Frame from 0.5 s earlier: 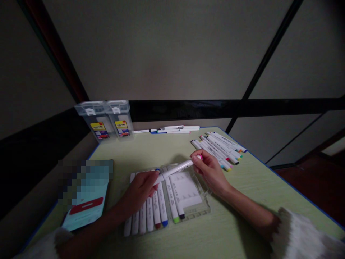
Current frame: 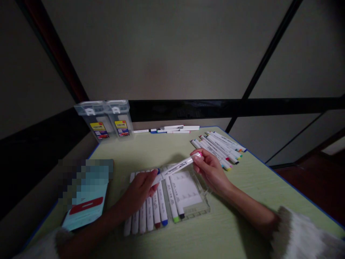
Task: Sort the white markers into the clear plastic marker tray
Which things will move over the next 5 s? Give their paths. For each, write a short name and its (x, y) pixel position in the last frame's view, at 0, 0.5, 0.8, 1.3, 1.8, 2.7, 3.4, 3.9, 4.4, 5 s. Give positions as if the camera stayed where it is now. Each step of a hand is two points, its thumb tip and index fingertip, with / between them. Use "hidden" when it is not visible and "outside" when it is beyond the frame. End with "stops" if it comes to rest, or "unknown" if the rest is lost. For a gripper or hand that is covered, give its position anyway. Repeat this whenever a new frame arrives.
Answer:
thick white marker with magenta ends: (177, 168) (177, 167) (178, 170) (179, 170) (180, 174) (222, 219) (235, 251) (230, 253) (210, 221) (189, 192)
left hand: (158, 171)/(154, 188) (159, 172)/(156, 191) (160, 173)/(156, 191) (163, 180)/(157, 192) (168, 198)/(160, 199) (169, 197)/(169, 197) outside/(232, 249) (212, 250)/(216, 250) (195, 213)/(192, 209) (177, 177)/(172, 176)
right hand: (194, 157)/(192, 158) (194, 156)/(196, 162) (194, 155)/(200, 164) (194, 156)/(194, 160) (189, 163)/(184, 161) (189, 162)/(188, 165) (184, 199)/(190, 193) (184, 199)/(190, 194) (185, 190)/(189, 191) (185, 198)/(196, 188)

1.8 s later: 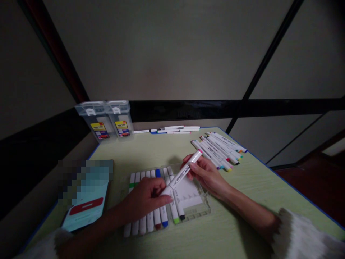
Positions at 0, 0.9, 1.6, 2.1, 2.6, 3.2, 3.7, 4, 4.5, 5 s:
thick white marker with magenta ends: (181, 175) (223, 220) (236, 253) (230, 255) (210, 223) (190, 193) (186, 185) (183, 187) stops
left hand: (168, 198)/(160, 200) (169, 197)/(169, 197) outside/(232, 250) (213, 252)/(216, 251) (195, 214)/(192, 210) (177, 177)/(172, 176) (174, 188)/(185, 170) (174, 188)/(183, 171) (174, 188)/(182, 175) (173, 187)/(181, 171)
right hand: (189, 164)/(184, 162) (189, 163)/(188, 166) (184, 199)/(190, 194) (185, 200)/(190, 195) (185, 190)/(189, 192) (185, 199)/(196, 189) (180, 180)/(190, 180) (178, 181)/(188, 182) (178, 184)/(187, 188) (175, 191)/(189, 192)

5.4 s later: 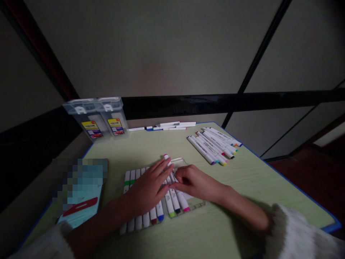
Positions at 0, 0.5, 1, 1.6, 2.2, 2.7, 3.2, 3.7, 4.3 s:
thick white marker with magenta ends: (176, 183) (176, 183) (190, 157) (209, 144) hidden hidden hidden hidden hidden
slim white marker with pink ring: (175, 129) (175, 129) (175, 129) (175, 129) (175, 129) (175, 129) (172, 136) (158, 144) (155, 147)
slim white marker with green end: hidden hidden hidden hidden hidden hidden (180, 132) (166, 139) (165, 141)
slim white marker with dark blue end: hidden hidden hidden hidden hidden hidden (179, 130) (167, 136) (165, 136)
left hand: (168, 185)/(176, 168) (168, 183)/(172, 160) (168, 184)/(172, 164) (167, 184)/(173, 171) (168, 184)/(173, 175) stops
right hand: (170, 187)/(183, 188) (174, 185)/(186, 188) (187, 162)/(195, 163) (211, 148)/(213, 146) (198, 132)/(197, 132) (184, 129)/(181, 124) (178, 134)/(177, 130) (171, 139)/(166, 138) (173, 142)/(170, 141)

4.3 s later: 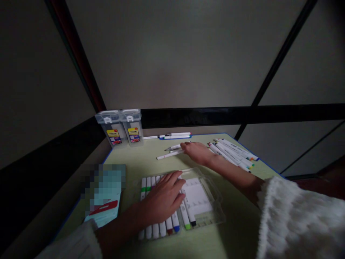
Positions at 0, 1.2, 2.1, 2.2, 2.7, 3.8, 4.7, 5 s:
slim white marker with pink ring: (170, 155) (190, 176) (188, 179) (189, 179) (189, 180) (188, 179) stops
left hand: (184, 195)/(187, 186) (173, 180)/(172, 182) (173, 177)/(168, 192) (173, 177)/(169, 191) (174, 180)/(172, 190) (173, 186)/(173, 184) (171, 177)/(175, 181) (171, 177)/(175, 182)
right hand: (187, 151)/(183, 150) (203, 170)/(205, 174) (205, 167)/(211, 178) (205, 167)/(211, 178) (205, 168)/(210, 177) (204, 169)/(209, 176) (204, 169)/(208, 175) (204, 173)/(208, 175)

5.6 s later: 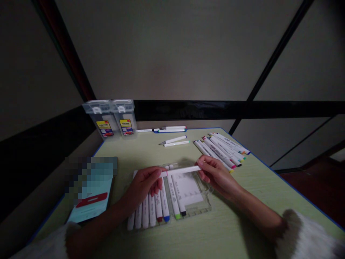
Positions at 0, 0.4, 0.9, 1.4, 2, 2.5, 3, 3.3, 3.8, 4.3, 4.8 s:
left hand: (163, 171)/(167, 174) (164, 172)/(169, 172) (165, 178)/(170, 171) (164, 176)/(168, 176) (164, 173)/(165, 180) (161, 168)/(163, 186) (165, 173)/(164, 173) (165, 178)/(164, 176) (165, 174)/(162, 180) (163, 169)/(158, 192) (165, 171)/(160, 186)

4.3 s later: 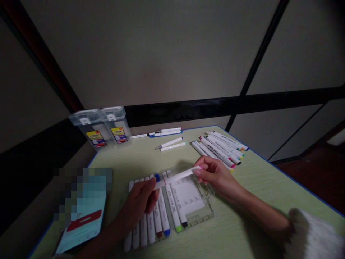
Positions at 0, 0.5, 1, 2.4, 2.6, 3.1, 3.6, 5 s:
left hand: (159, 178)/(155, 204) (161, 180)/(157, 197) (162, 184)/(161, 186) (160, 179)/(159, 192) (160, 178)/(159, 191) (160, 179)/(160, 191) (161, 179)/(160, 190) (161, 184)/(162, 182)
right hand: (193, 172)/(196, 172) (194, 167)/(198, 171) (193, 165)/(197, 171) (193, 165)/(199, 173) (193, 167)/(197, 172) (194, 166)/(197, 171) (194, 165)/(199, 172) (195, 169)/(194, 171)

